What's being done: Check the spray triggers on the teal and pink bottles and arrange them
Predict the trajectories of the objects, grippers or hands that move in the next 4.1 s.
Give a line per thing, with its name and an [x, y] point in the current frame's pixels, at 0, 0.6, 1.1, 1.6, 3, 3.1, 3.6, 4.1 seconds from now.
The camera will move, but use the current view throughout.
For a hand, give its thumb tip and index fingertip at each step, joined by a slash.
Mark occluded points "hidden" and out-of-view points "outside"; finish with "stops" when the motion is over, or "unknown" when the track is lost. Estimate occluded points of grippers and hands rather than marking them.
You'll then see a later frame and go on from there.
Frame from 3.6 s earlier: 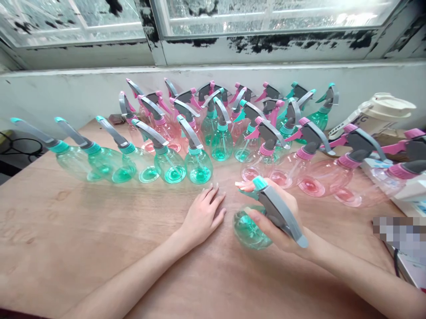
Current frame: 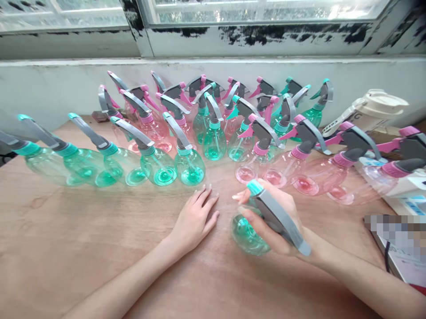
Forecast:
teal spray bottle: [260, 223] [255, 216] [249, 207] [226, 166] [221, 158] stops
pink spray bottle: [256, 158] [256, 158] [256, 158] [256, 158] [254, 165] [256, 174] [251, 203] [237, 203]
left hand: [217, 212]/[219, 197] [217, 212]/[218, 197] [204, 218]/[210, 204] [196, 215]/[204, 205] [196, 213]/[201, 204] [196, 213]/[201, 204] [196, 212]/[201, 203] [200, 216]/[204, 204]
right hand: [244, 209]/[242, 206] [241, 219]/[243, 187] [247, 230]/[259, 209] [219, 179]/[234, 163] [246, 166]/[264, 157] [247, 177]/[266, 168] [243, 191]/[251, 157] [228, 184]/[224, 173]

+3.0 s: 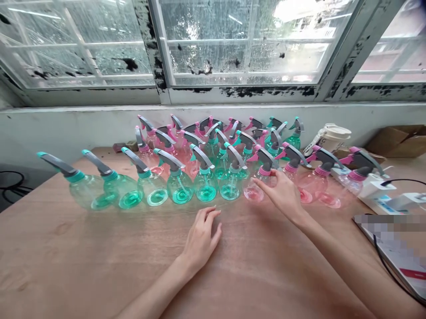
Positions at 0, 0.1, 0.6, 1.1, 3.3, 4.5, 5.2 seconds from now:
pink spray bottle: [260, 178] [263, 185] [266, 204] [256, 205] hidden [260, 207] [260, 208]
right hand: [254, 179]/[266, 172] [257, 187]/[269, 180] [258, 194]/[259, 170] [247, 190]/[242, 183] unknown

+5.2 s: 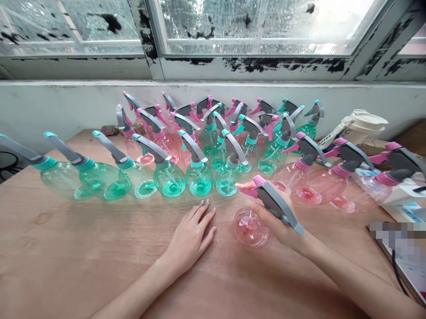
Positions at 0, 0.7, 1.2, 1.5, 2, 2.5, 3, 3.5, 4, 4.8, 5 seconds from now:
pink spray bottle: [259, 217] [259, 216] [261, 218] [260, 218] [260, 217] [261, 218] [260, 218] [260, 217] [259, 217] [263, 175] [262, 171]
right hand: [250, 203]/[244, 191] [250, 204]/[243, 187] [250, 200]/[255, 206] [251, 203]/[245, 192] [251, 204]/[245, 190] [251, 201]/[246, 195] [251, 204]/[245, 191] [247, 210]/[245, 186] [252, 232]/[256, 205] [258, 180]/[270, 168] [256, 175]/[267, 162]

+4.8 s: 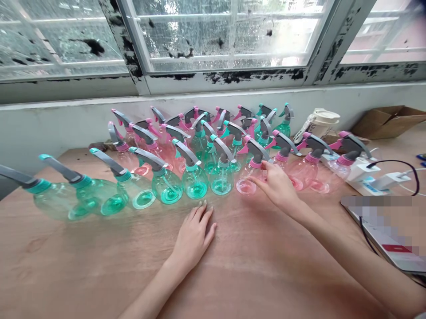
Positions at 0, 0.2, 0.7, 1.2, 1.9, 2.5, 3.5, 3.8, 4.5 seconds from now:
pink spray bottle: [278, 162] [278, 162] [278, 162] [277, 163] [304, 216] [270, 213] [269, 207] stops
left hand: [214, 223]/[214, 211] [214, 223]/[213, 211] [213, 223]/[213, 210] [213, 222]/[213, 210] [214, 221]/[214, 208] [219, 224]/[217, 210] [225, 225]/[225, 208] [225, 225]/[224, 208] unknown
right hand: [248, 175]/[257, 164] [245, 171]/[254, 160] [272, 171]/[275, 165] [268, 161]/[280, 155] [290, 210]/[292, 190] [252, 202]/[247, 191] [255, 201]/[253, 198] [252, 204]/[246, 190] [252, 204]/[246, 191]

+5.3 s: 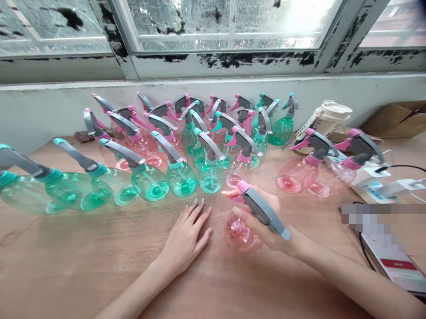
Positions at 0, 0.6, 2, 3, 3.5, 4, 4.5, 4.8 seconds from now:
right hand: [237, 212]/[231, 198] [240, 212]/[228, 198] [239, 204]/[232, 196] [239, 204]/[230, 191] [240, 203]/[230, 193] [238, 210]/[242, 209] [238, 223]/[236, 187] [241, 224]/[243, 197]

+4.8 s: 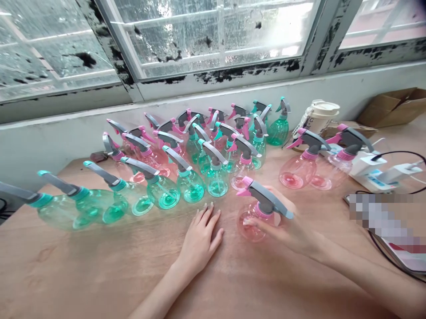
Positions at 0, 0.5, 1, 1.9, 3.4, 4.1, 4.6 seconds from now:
pink spray bottle: [260, 214] [282, 181] [272, 163] stops
pink spray bottle: [303, 163] [303, 163] [303, 163] [301, 160] [241, 214] stops
right hand: [249, 218]/[248, 194] [277, 179]/[281, 175] [267, 159]/[272, 160] [296, 158]/[304, 154] [233, 206]/[221, 197] [226, 201]/[222, 197] [227, 200]/[234, 204]

